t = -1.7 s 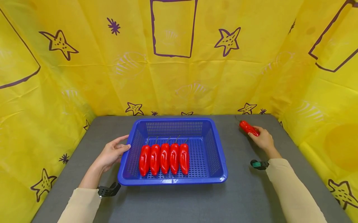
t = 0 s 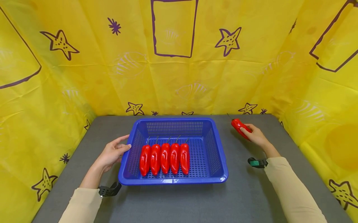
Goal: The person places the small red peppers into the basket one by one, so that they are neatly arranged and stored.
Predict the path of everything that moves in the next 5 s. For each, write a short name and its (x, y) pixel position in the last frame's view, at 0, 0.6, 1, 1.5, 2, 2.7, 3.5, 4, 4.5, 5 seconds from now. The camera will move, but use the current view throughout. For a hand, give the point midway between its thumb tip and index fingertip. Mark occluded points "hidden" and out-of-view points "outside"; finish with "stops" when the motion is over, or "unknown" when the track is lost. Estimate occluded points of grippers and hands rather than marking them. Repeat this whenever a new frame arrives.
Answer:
small red pepper: (241, 129) (237, 128) (232, 125) (228, 122) (221, 121) (209, 124) (200, 133) (197, 140) (195, 146) (195, 152)
right hand: (242, 127) (237, 125) (232, 123) (227, 115) (220, 112) (207, 117) (197, 126) (194, 133) (193, 138) (192, 144)

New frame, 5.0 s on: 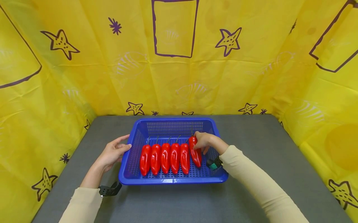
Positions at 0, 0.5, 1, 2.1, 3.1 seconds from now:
right hand: (192, 144) (192, 149) (191, 148) (192, 152) unknown

